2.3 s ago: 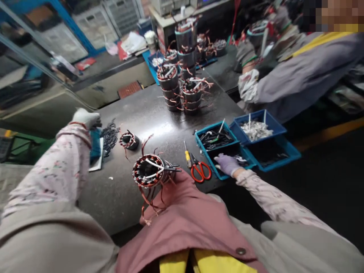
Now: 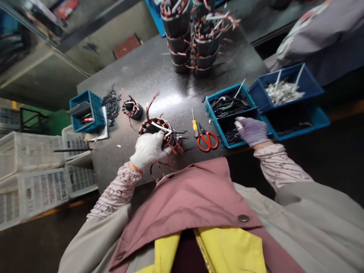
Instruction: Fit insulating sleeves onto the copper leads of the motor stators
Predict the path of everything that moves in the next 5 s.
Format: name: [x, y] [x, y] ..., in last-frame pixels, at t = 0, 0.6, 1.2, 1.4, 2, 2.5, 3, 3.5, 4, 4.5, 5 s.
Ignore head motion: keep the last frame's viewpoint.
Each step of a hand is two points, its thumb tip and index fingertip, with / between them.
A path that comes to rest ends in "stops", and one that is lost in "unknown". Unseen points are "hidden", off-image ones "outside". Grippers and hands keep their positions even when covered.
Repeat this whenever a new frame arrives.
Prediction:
copper-wound motor stator: [156, 134] [152, 134] [153, 140] [158, 139] [162, 132] [163, 134] [161, 138] stops
left hand: [170, 146]/[162, 136] [168, 147]/[160, 136] [167, 152]/[160, 146] [171, 152]/[166, 146] [162, 125]/[163, 117] [159, 122]/[162, 123] [155, 129]/[156, 131] [145, 137]/[144, 137] [153, 138]/[155, 133] [157, 144]/[153, 144] [169, 155]/[164, 153]
right hand: [233, 124]/[229, 123] [185, 138]/[185, 136] [186, 141]/[183, 140] [185, 140]/[182, 143] [163, 128]/[165, 123] [168, 126]/[167, 125] [163, 127]/[164, 127] [163, 129]/[161, 127] [163, 139]/[168, 137] [165, 149]/[164, 139] [172, 119]/[162, 118]

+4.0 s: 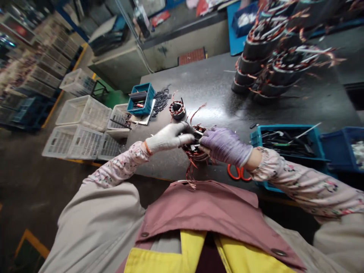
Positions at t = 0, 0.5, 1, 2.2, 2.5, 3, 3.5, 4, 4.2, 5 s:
copper-wound motor stator: [197, 143] [196, 140] [196, 143] [166, 120] stops
copper-wound motor stator: hidden hidden hidden [194, 145] [197, 146] [195, 146] [192, 145] [196, 144] [194, 145] [199, 104]
left hand: [194, 141]/[195, 137] [192, 147]/[187, 146] [199, 162]/[195, 159] [175, 125]/[176, 127] [197, 140]/[200, 137] [191, 150]/[193, 147] [205, 169]/[200, 169] [199, 142]/[199, 138] [191, 135]/[193, 136] [201, 152]/[201, 155]
right hand: [200, 145]/[204, 146] [198, 155]/[199, 146] [224, 132]/[211, 127] [200, 137]/[197, 140] [203, 146]/[203, 139] [195, 156]/[196, 145] [199, 152]/[197, 148] [196, 121]/[191, 124] [197, 142]/[195, 133] [198, 116]/[202, 111]

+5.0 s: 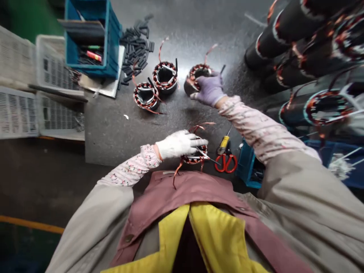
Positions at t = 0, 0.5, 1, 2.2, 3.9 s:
copper-wound motor stator: [199, 80] [197, 59] stops
copper-wound motor stator: [195, 152] [192, 150] [191, 150] [192, 148] [178, 84]
left hand: [193, 150]/[192, 151] [179, 145]/[180, 141] [197, 144]/[189, 148] [184, 142]/[184, 141] [155, 91]/[154, 94]
right hand: [193, 97]/[200, 91] [203, 119]/[200, 111] [186, 155]/[189, 143] [217, 147]/[207, 134] [189, 103]/[187, 98]

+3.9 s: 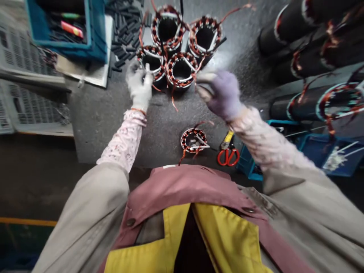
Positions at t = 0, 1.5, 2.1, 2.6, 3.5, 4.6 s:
copper-wound motor stator: [193, 141] [194, 140] [191, 136] [201, 146] [190, 134] [157, 85]
left hand: [153, 76]/[152, 81] [186, 130]/[184, 130] [183, 145]/[185, 141] [198, 137]/[194, 139] [190, 145]/[189, 138] [225, 146]/[209, 145]
right hand: [195, 93]/[192, 87] [186, 147]/[186, 137] [185, 146]/[187, 133] unknown

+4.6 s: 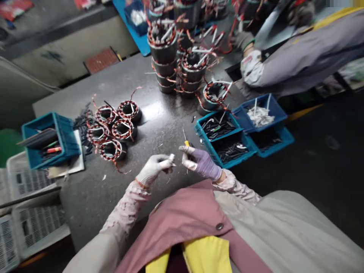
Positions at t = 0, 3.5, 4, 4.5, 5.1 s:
tall stack of stators: [187, 23] hidden [179, 80] [177, 85] [175, 93]
yellow-handled screwdriver: [187, 143] [152, 193] [152, 189] [157, 202] [254, 163]
left hand: [171, 161]/[168, 167] [145, 182]/[140, 175] [155, 190]/[147, 183] [159, 193]/[160, 184] [245, 169]/[240, 155]

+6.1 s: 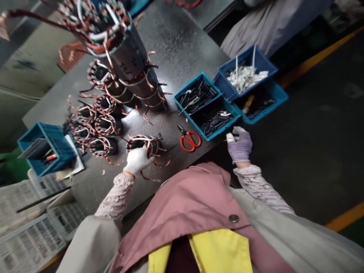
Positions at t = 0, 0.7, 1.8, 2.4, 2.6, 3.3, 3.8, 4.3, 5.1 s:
copper-wound motor stator: [141, 147] [154, 157] [154, 160] [147, 159] [146, 158] [147, 160] [147, 161] [147, 158] [141, 167]
black insulating sleeve: hidden hidden [159, 137] [169, 146] [172, 149] [163, 153] [160, 149] hidden hidden
left hand: [152, 155]/[145, 149] [163, 164]/[159, 160] [163, 167]/[161, 164] [159, 168]/[153, 164] [158, 168]/[151, 162] [158, 171]/[152, 168] [142, 160]/[140, 151] [154, 164]/[153, 159] [147, 173]/[152, 170]

